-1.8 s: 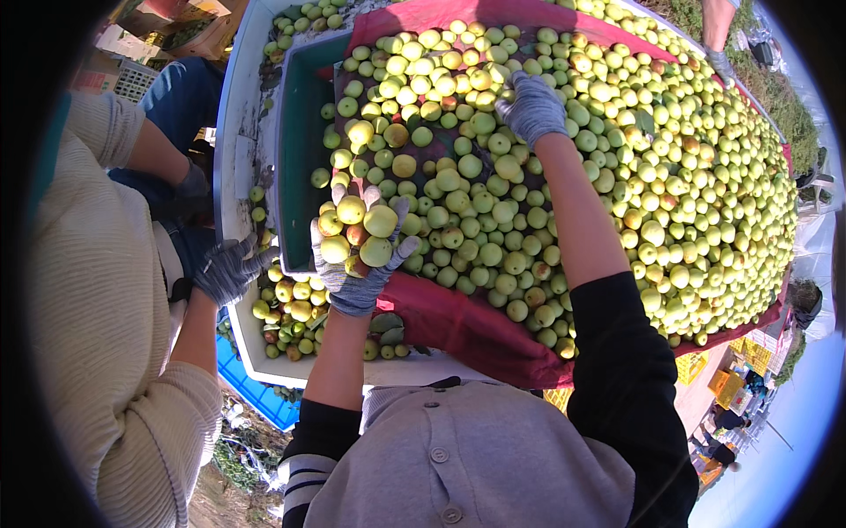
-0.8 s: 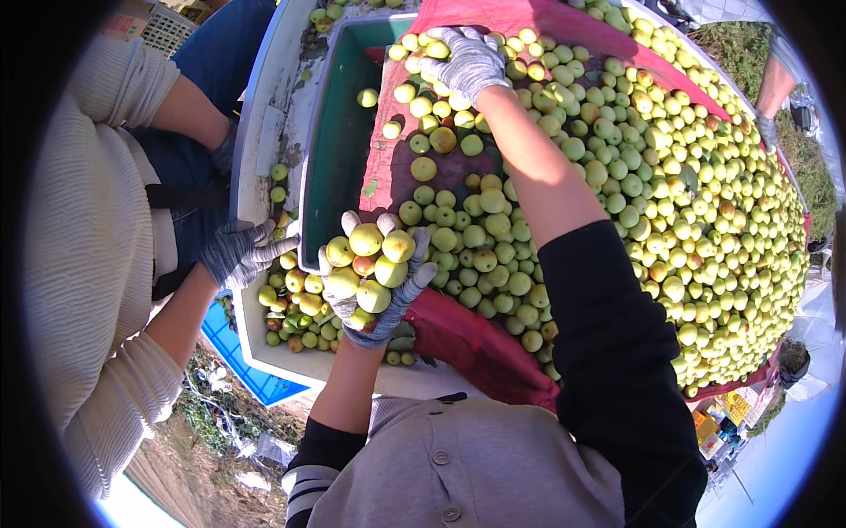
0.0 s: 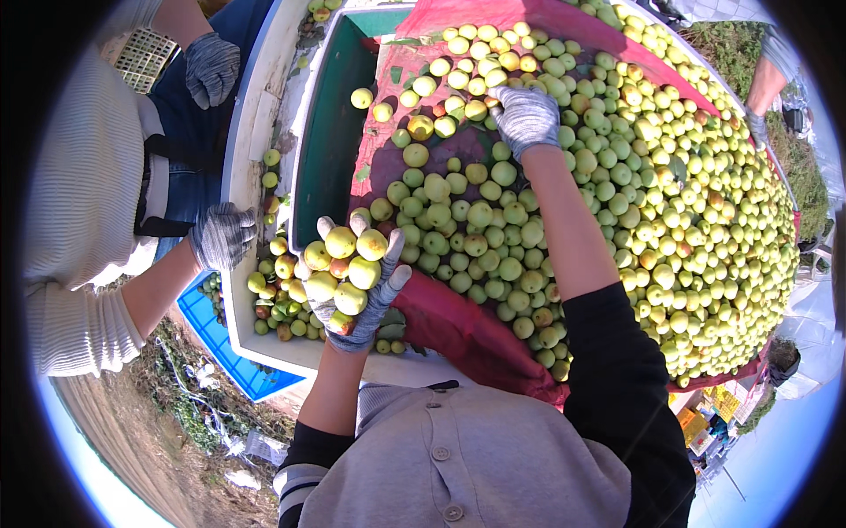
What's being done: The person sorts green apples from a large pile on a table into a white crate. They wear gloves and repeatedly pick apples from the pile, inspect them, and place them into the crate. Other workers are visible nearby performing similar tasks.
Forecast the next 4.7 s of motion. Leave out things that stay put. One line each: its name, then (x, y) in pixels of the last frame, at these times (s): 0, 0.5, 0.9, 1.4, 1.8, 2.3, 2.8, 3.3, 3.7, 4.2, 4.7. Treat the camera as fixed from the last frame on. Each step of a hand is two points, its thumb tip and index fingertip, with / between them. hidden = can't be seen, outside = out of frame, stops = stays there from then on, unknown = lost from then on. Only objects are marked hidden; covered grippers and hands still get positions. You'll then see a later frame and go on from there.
handful of yellow-green apples: (344, 269) (362, 269) (259, 373) hidden hidden hidden hidden hidden hidden hidden hidden
small reddish apple: hidden (422, 283) (275, 370) hidden hidden hidden hidden hidden hidden hidden hidden
pair of green apples: hidden hidden (354, 340) (354, 340) (354, 340) (354, 340) (354, 340) (345, 327) (349, 356) (358, 399) hidden
left hand: (301, 258)/(323, 222) (336, 280)/(358, 222) (240, 379)/(244, 341) (198, 395)/(184, 396) (378, 274)/(376, 241) (367, 202)/(345, 157) (285, 331)/(269, 323) (239, 308)/(228, 298) (243, 312)/(242, 304) (247, 296)/(228, 284) (245, 298)/(231, 289)
right hand: (496, 107)/(500, 97) (419, 288)/(422, 264) (468, 262)/(476, 212) (485, 277)/(497, 225) (485, 292)/(495, 233) (463, 208)/(465, 161) (464, 332)/(442, 325) (367, 334)/(351, 322) (352, 343)/(339, 322) (371, 372)/(348, 349) (445, 264)/(441, 246)

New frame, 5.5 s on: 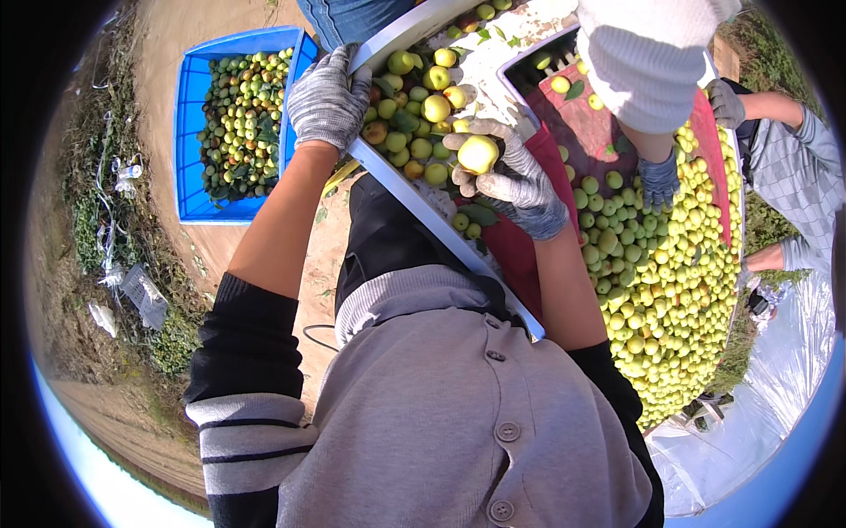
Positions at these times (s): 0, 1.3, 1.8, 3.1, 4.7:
yellow apple with red blush: hidden (449, 87) (444, 119) (182, 127) hidden
left hand: (366, 71)/(354, 48) (366, 71)/(354, 49) (366, 69)/(354, 48) (364, 69)/(350, 46) (416, 86)/(431, 75)
right hand: (482, 185)/(473, 133) (442, 94)/(433, 64) (465, 118)/(431, 104) (247, 130)/(234, 59) (483, 166)/(485, 137)

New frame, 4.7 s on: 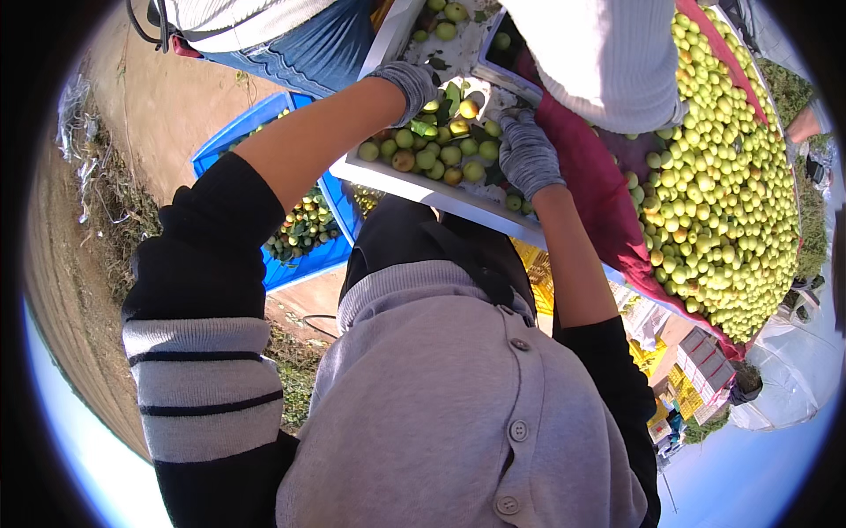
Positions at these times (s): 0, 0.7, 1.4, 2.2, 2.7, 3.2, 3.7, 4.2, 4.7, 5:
pair of green apples: (492, 145) (521, 179) hidden hidden hidden hidden hidden hidden hidden hidden
handful of small apples with leaves: hidden hidden hidden (452, 139) (452, 139) (441, 134) (453, 134) (231, 237) hidden hidden
pale green apple: hidden hidden hidden hidden hidden hidden hidden hidden (420, 74) (431, 111)
left hand: (416, 99)/(423, 82) (452, 163)/(452, 140) (454, 167)/(458, 130) (380, 140)/(382, 132) (410, 156)/(410, 128) (400, 144)/(410, 102) (444, 118)/(436, 116) (211, 239)/(210, 220) (361, 186)/(352, 151) (391, 149)/(390, 129)
right hand: (510, 143)/(499, 116) (534, 173)/(511, 155) (479, 189)/(469, 171) (551, 212)/(540, 192) (493, 175)/(490, 147) (439, 165)/(431, 107) (444, 134)/(444, 113) (242, 269)/(221, 207) (398, 104)/(399, 73) (434, 108)/(416, 94)

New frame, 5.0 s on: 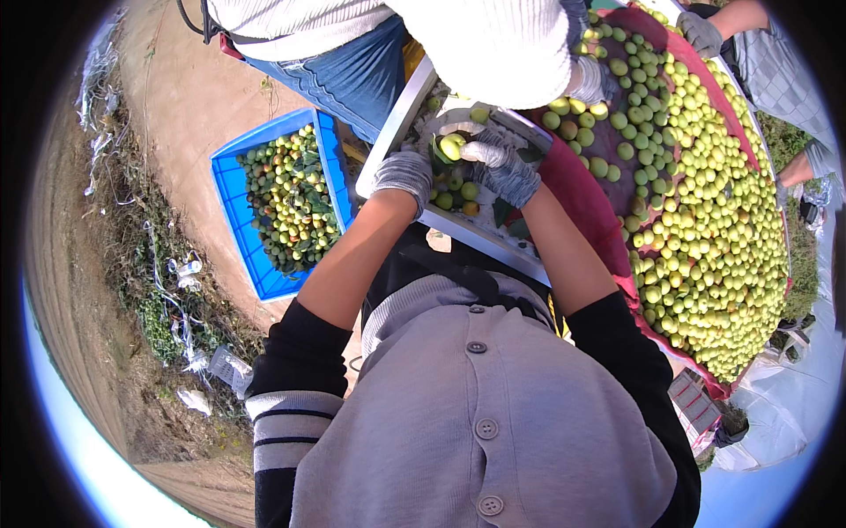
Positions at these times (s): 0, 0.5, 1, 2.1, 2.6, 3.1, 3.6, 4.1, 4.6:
yellow apple: hidden hidden hidden (464, 183) (439, 204) hidden hidden hidden hidden
green apple: hidden hidden hidden hidden (558, 191) (598, 178) hidden hidden hidden
left hand: (409, 177)/(409, 159) (437, 184)/(428, 152) (415, 184)/(420, 160) (467, 202)/(456, 165) (461, 212)/(437, 189) (468, 189)/(464, 146) (478, 85)/(484, 50) (472, 96)/(472, 75) (444, 148)/(449, 145)
right hand: (455, 144)/(440, 129) (512, 219)/(512, 201) (444, 132)/(434, 121) (488, 218)/(490, 195) (559, 156)/(541, 156) (604, 148)/(589, 141) (573, 138)/(577, 117) (542, 163)/(533, 147) (484, 165)/(478, 138)

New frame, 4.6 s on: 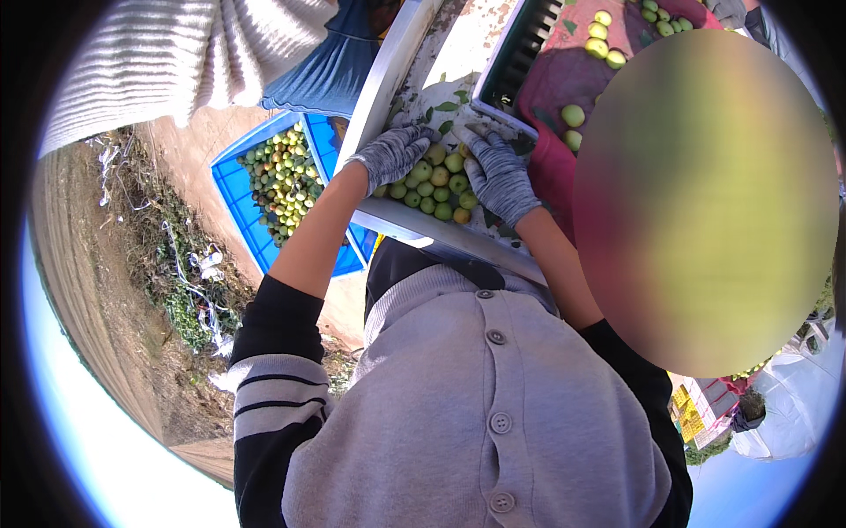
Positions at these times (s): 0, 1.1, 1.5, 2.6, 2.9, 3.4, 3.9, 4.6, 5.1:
handful of green and reddish apples: (434, 182) (438, 199) (425, 192) (442, 188) (443, 188) (452, 187) (347, 207) hidden hidden
left hand: (425, 144)/(434, 138) (425, 164)/(426, 158) (411, 178)/(411, 160) (406, 208)/(416, 149) (425, 183)/(427, 159) (446, 153)/(449, 161) (317, 182)/(335, 171) (283, 293)/(277, 286) (299, 306)/(298, 296)
right hand: (469, 161)/(462, 130) (465, 178)/(466, 166) (439, 210)/(432, 182) (479, 226)/(465, 162) (461, 221)/(456, 159) (462, 208)/(462, 153) (354, 226)/(338, 172) (429, 68)/(439, 24) (409, 130)/(412, 105)

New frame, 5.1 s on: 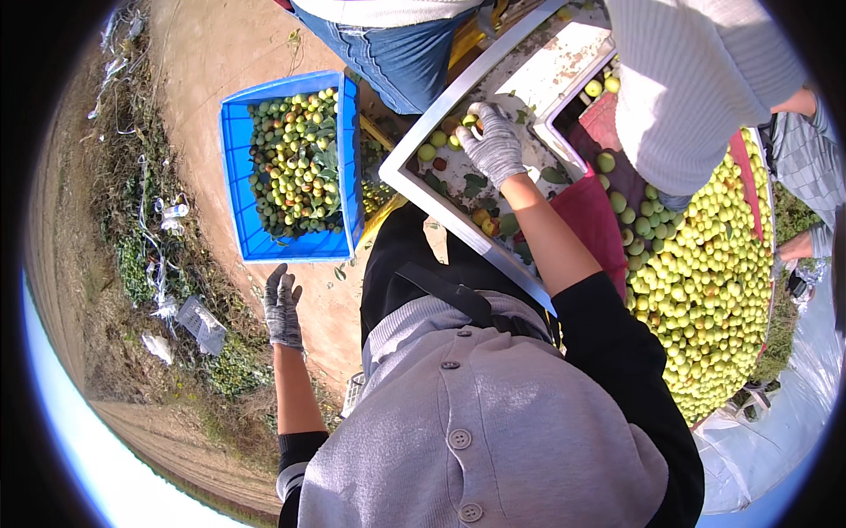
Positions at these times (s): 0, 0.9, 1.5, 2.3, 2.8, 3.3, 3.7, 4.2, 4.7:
handful of blemished apples and leaves: (463, 133) hidden hidden (558, 247) (537, 254) (531, 242) (537, 242) (296, 195) hidden
left hand: (282, 276)/(281, 266) (312, 233)/(312, 217) (384, 235)/(387, 214) (483, 127)/(500, 95) (477, 204)/(482, 187) (521, 220)/(521, 204) (541, 226)/(540, 210) (284, 208)/(245, 171) (359, 241)/(373, 223)
right hand: (460, 129)/(470, 107) (441, 156)/(424, 145) (428, 170)/(416, 157) (588, 227)/(566, 221) (533, 240)/(529, 235) (516, 226)/(513, 217) (536, 225)/(525, 219) (297, 175)/(302, 146) (495, 233)/(495, 213)

